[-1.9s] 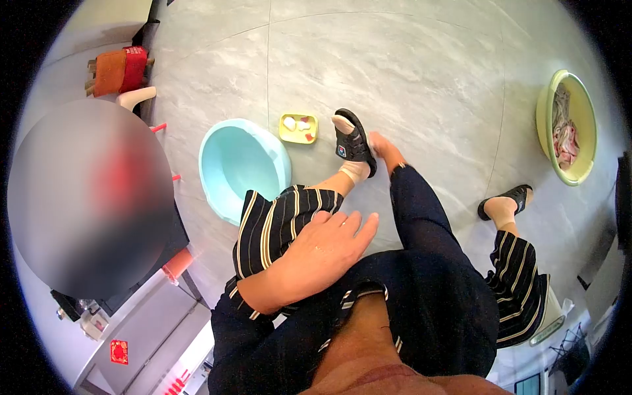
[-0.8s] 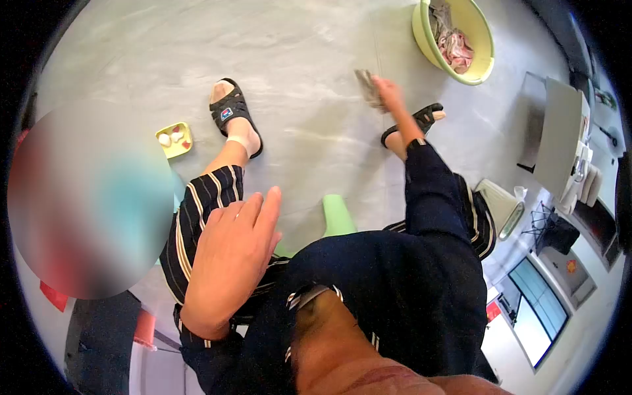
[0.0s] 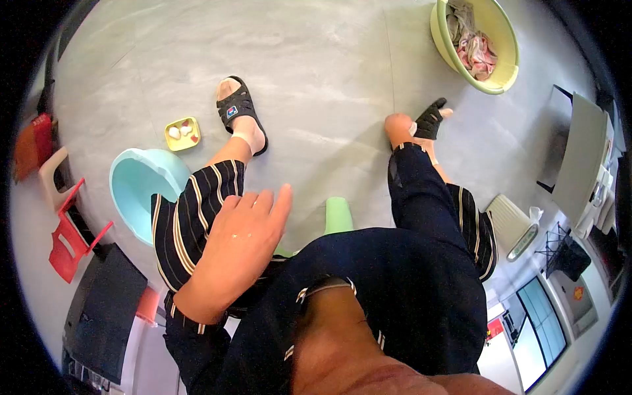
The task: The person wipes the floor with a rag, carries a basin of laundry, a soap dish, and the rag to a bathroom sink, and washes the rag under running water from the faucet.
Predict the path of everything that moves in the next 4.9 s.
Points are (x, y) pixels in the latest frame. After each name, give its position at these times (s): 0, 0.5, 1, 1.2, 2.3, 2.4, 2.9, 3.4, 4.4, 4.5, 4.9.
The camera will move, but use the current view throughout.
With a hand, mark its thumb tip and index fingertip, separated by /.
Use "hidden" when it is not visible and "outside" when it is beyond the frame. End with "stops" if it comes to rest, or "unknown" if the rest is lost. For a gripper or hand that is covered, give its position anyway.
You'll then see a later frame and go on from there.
gray-brown rag: (415, 144) (379, 167) (308, 126) (329, 152) (376, 185) (373, 181) (379, 186) (351, 159) (240, 177) (229, 127) (227, 200)
left hand: (275, 236)/(284, 196) (277, 238)/(287, 202) (274, 234)/(281, 198) (269, 235)/(277, 201) (240, 279)/(230, 255) (223, 303)/(210, 283) (183, 257)/(176, 239) (183, 261)/(172, 234) (184, 283)/(173, 259) (181, 284)/(171, 258) (170, 292)/(156, 272)
right hand: (389, 126)/(390, 127) (380, 156)/(383, 162) (319, 150)/(305, 135) (339, 169)/(327, 158) (398, 178)/(385, 170) (393, 172)/(381, 165) (386, 172)/(386, 170) (330, 174)/(346, 158) (252, 181)/(240, 178) (239, 129)/(230, 122) (244, 205)/(233, 203)

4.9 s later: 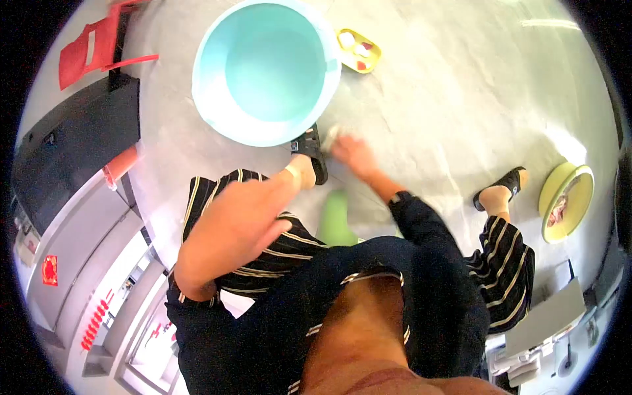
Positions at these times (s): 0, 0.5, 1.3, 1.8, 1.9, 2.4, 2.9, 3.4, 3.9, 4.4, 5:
gray-brown rag: (331, 139) (457, 108) (475, 196) (443, 119) (452, 93) (490, 147) (462, 55) (524, 148) (460, 169) (444, 150) (452, 143)
left hand: (283, 223)/(294, 184) (307, 219)/(321, 177) (411, 281)/(432, 254) (432, 292)/(467, 275) (436, 274)/(466, 250) (478, 257)/(497, 203) (511, 229)/(523, 193) (525, 143)/(536, 115) (512, 169)/(523, 138) (521, 207)/(545, 184) (465, 7)/outside
right hand: (344, 158)/(335, 147) (455, 119)/(456, 104) (482, 197)/(482, 187) (424, 132)/(428, 114) (437, 105)/(440, 87) (474, 151)/(487, 139) (447, 74)/(447, 57) (529, 144)/(531, 139) (470, 165)/(470, 159) (449, 139)/(448, 132) (457, 143)/(453, 136)

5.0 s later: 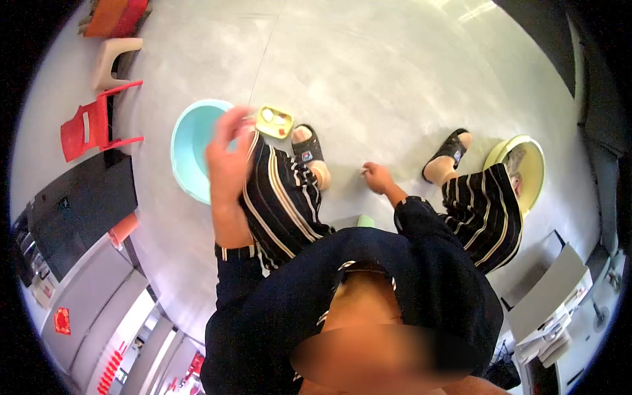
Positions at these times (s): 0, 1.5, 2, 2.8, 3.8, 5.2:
gray-brown rag: (364, 173) (403, 54) (444, 122) (487, 114) (472, 60) (377, 77)
left hand: (249, 127)/(242, 109) (341, 201)/(340, 193) (252, 179)/(255, 170) (402, 137)/(416, 112) (388, 88)/(395, 58) (337, 95)/(344, 65)
right hand: (367, 171)/(365, 166) (407, 57)/(401, 45) (451, 119)/(451, 110) (490, 112)/(498, 114) (463, 58)/(476, 58) (384, 83)/(376, 71)

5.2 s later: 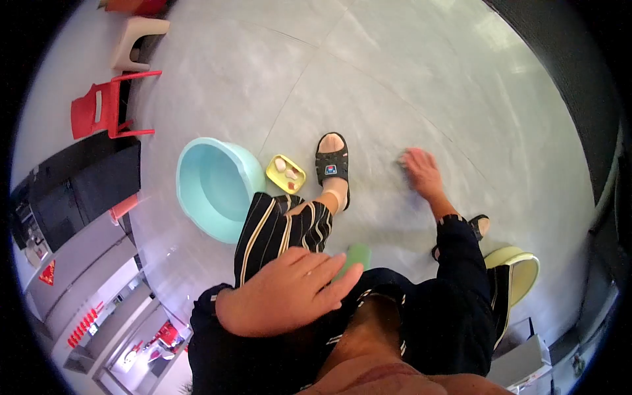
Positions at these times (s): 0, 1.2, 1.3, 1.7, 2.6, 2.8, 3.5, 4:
gray-brown rag: (406, 162) (399, 298) (368, 328) (380, 282) (286, 321) (239, 284) (198, 237) (222, 221)
left hand: (332, 301)/(353, 268) (373, 317)/(371, 273) (373, 328)/(384, 297) (374, 287)/(378, 265) (287, 320)/(281, 315) (242, 294)/(233, 279) (201, 237)/(198, 236) (229, 230)/(219, 218)
right hand: (412, 171)/(408, 155) (436, 318)/(410, 290) (402, 363)/(376, 340) (453, 322)/(457, 291) (337, 345)/(311, 293) (356, 291)/(352, 244) (405, 259)/(404, 261) (388, 254)/(388, 250)

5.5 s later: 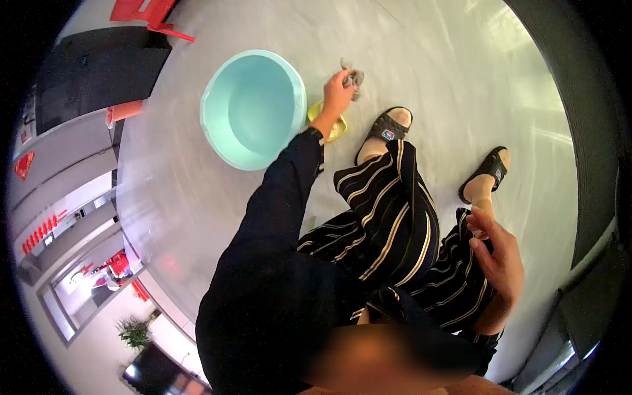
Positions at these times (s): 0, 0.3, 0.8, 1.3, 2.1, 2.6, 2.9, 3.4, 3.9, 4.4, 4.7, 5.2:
gray-brown rag: (352, 79) (336, 87) (317, 104) (316, 73) (312, 45) (385, 66) (426, 79) (422, 77) (411, 80) (465, 152) (461, 157) (467, 155)
yellow soap dish with soap: (331, 123) (331, 123) (331, 123) (331, 123) (331, 123) (331, 123) (331, 123) (331, 123) (331, 123) (330, 120) (337, 107) (368, 100)
left hand: (355, 87)/(348, 73) (333, 92)/(336, 81) (316, 116)/(316, 105) (320, 87)/(313, 74) (312, 53)/(308, 44) (389, 71)/(389, 66) (423, 92)/(419, 75) (368, 136)/(371, 124) (365, 139)/(371, 127) (339, 127)/(309, 119) (349, 117)/(324, 98) (374, 117)/(364, 83)
right hand: (476, 243)/(476, 210) (482, 239)/(482, 204) (484, 205)/(478, 175) (473, 189)/(466, 164) (481, 180)/(478, 165) (479, 184)/(477, 169) (480, 194)/(477, 180) (448, 196)/(444, 191) (410, 101)/(405, 83) (458, 171)/(462, 152) (453, 172)/(459, 155) (456, 160)/(467, 151)

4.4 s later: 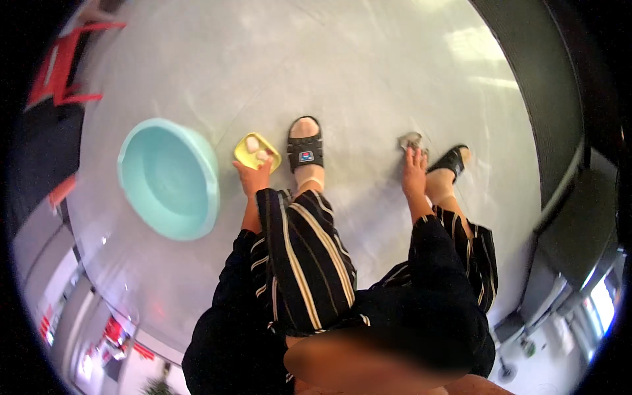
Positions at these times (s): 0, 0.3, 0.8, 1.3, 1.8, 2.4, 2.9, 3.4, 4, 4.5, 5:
gray-brown rag: (413, 144) (409, 150) (415, 147) (443, 112) (443, 112) (443, 112) (446, 77) (447, 32) (507, 86) (515, 109) outside
yellow soap dish with soap: (257, 153) (261, 137) (294, 127) (308, 122) (274, 128) (289, 101) (289, 106) (268, 107) (270, 115) (270, 115) (259, 131)
green plastic stool: (340, 258) (340, 258) (340, 258) (340, 258) (341, 236) (372, 216) (369, 208) stops
left hand: (268, 159)/(234, 159) (276, 145)/(242, 132) (303, 145)/(281, 110) (315, 142)/(296, 103) (283, 149)/(261, 110) (300, 122)/(274, 87) (300, 129)/(274, 95) (275, 132)/(253, 93) (279, 140)/(251, 104) (279, 140)/(251, 102) (271, 152)/(240, 121)
right hand: (409, 168)/(409, 148) (404, 170)/(407, 151) (404, 159)/(416, 146) (380, 172)/(381, 170) (431, 185)/(433, 183) (382, 205)/(389, 216) (442, 72)/(455, 68) (460, 32)/(457, 24) (507, 87)/(510, 82) (510, 95)/(514, 101) (445, 1)/outside

